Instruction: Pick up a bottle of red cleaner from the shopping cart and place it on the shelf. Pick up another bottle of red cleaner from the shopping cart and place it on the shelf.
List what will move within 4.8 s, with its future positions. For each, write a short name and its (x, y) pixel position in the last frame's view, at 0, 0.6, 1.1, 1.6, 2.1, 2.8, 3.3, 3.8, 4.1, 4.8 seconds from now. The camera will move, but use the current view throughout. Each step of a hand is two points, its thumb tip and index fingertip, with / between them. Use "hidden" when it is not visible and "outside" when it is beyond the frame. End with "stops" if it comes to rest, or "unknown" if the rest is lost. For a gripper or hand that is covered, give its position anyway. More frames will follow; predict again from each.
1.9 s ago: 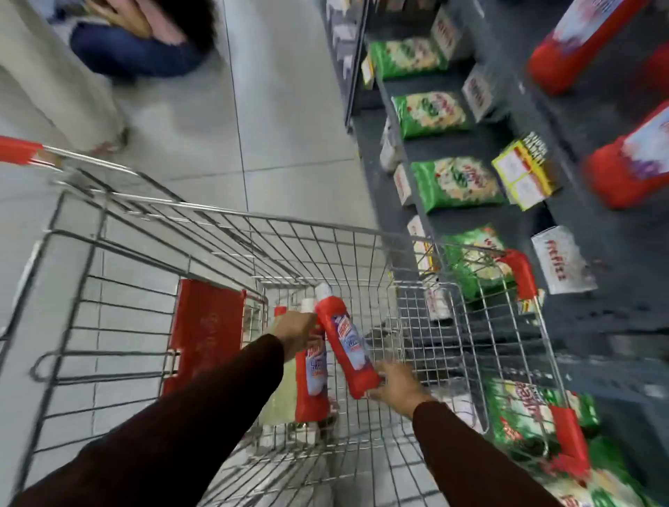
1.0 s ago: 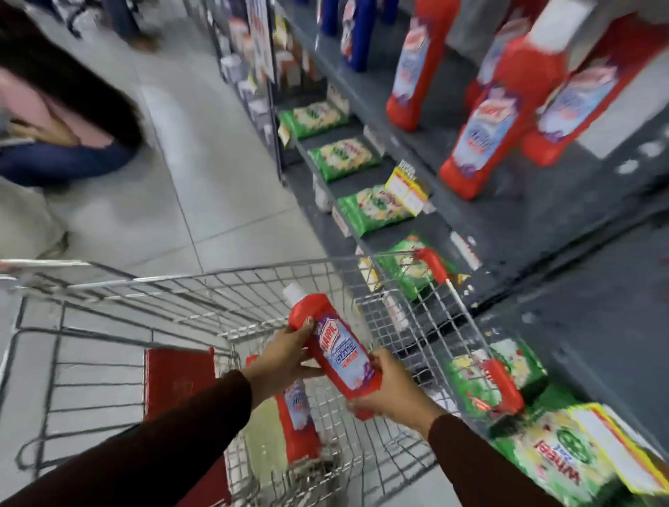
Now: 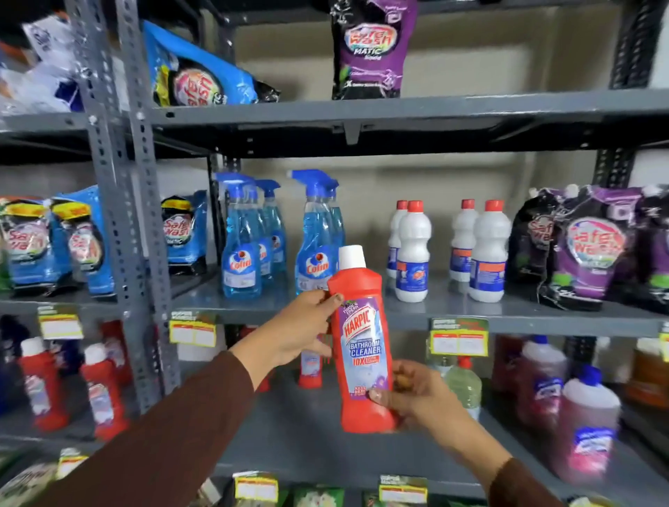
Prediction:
red Harpic cleaner bottle: (362, 343) (373, 408) (316, 394) (314, 387) stops
red Harpic cleaner bottle: outside outside outside outside outside outside outside outside outside (240, 312)
left hand: (342, 296)/(348, 303) (363, 381)/(368, 370) (307, 377)/(310, 375) (305, 370)/(310, 364) (239, 425)/(243, 415) outside outside outside outside (234, 255)/(241, 246)
right hand: (368, 404)/(369, 378) (384, 461)/(382, 425) (321, 432)/(325, 407) (315, 411)/(320, 391) (321, 432)/(321, 421) outside outside outside outside (241, 359)/(245, 343)

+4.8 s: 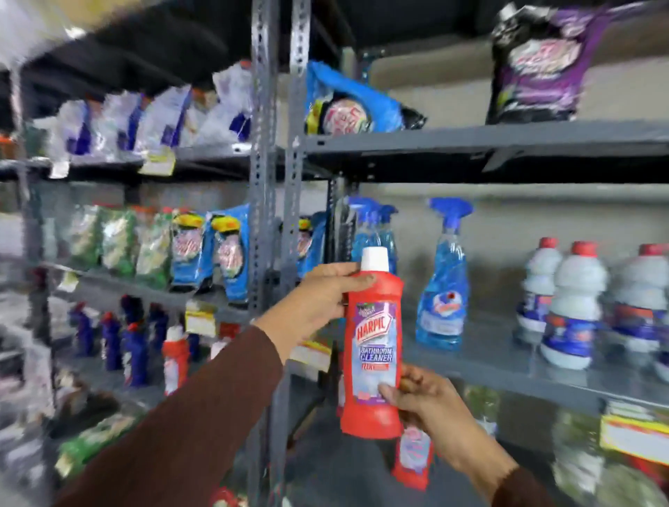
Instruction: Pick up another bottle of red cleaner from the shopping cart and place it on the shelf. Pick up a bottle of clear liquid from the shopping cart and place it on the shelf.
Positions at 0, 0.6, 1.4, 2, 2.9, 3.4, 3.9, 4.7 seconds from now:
red Harpic cleaner bottle: (373, 348) (422, 336) (349, 431) (355, 412) hidden hidden hidden (356, 419)
clear liquid bottle with red cap: outside outside outside outside outside outside outside (447, 386)
left hand: (374, 286)/(378, 277) (424, 274)/(422, 262) (343, 400)/(347, 408) (346, 393)/(349, 393) outside outside outside (462, 362)/(428, 332)
right hand: (375, 403)/(373, 382) (426, 385)/(424, 364) (345, 473)/(352, 439) (355, 449)/(361, 423) outside outside outside (441, 449)/(444, 391)

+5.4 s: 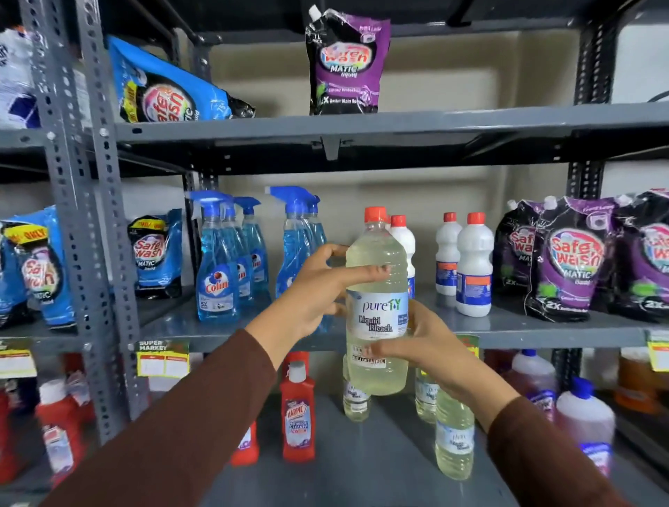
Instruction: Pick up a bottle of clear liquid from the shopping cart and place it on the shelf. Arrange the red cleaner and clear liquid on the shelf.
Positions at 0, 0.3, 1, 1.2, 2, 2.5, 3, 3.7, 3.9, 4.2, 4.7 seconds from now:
red Harpic cleaner bottle: (247, 439) (247, 439) (247, 439) (247, 439) (247, 439) (247, 439) (247, 439) (236, 413) (223, 413) (218, 414) (215, 416)
clear liquid bottle with red cap: (376, 306) (377, 414) (379, 430) (381, 426) (385, 423) stops
left hand: (390, 275)/(362, 259) (386, 415)/(361, 376) (381, 430)/(368, 400) (383, 421)/(369, 394) (281, 469)/(268, 448) (283, 469)/(277, 444) (277, 468)/(274, 442) (222, 466)/(216, 451) (216, 466)/(218, 446) (205, 457)/(214, 444) (210, 470)/(208, 451)
right hand: (368, 354)/(369, 314) (372, 460)/(377, 403) (366, 456)/(381, 421) (367, 449)/(381, 415) (309, 474)/(320, 451) (296, 475)/(301, 437) (289, 474)/(301, 437) (227, 483)/(244, 440) (220, 487)/(230, 441) (219, 487)/(231, 441) (239, 497)/(253, 455)

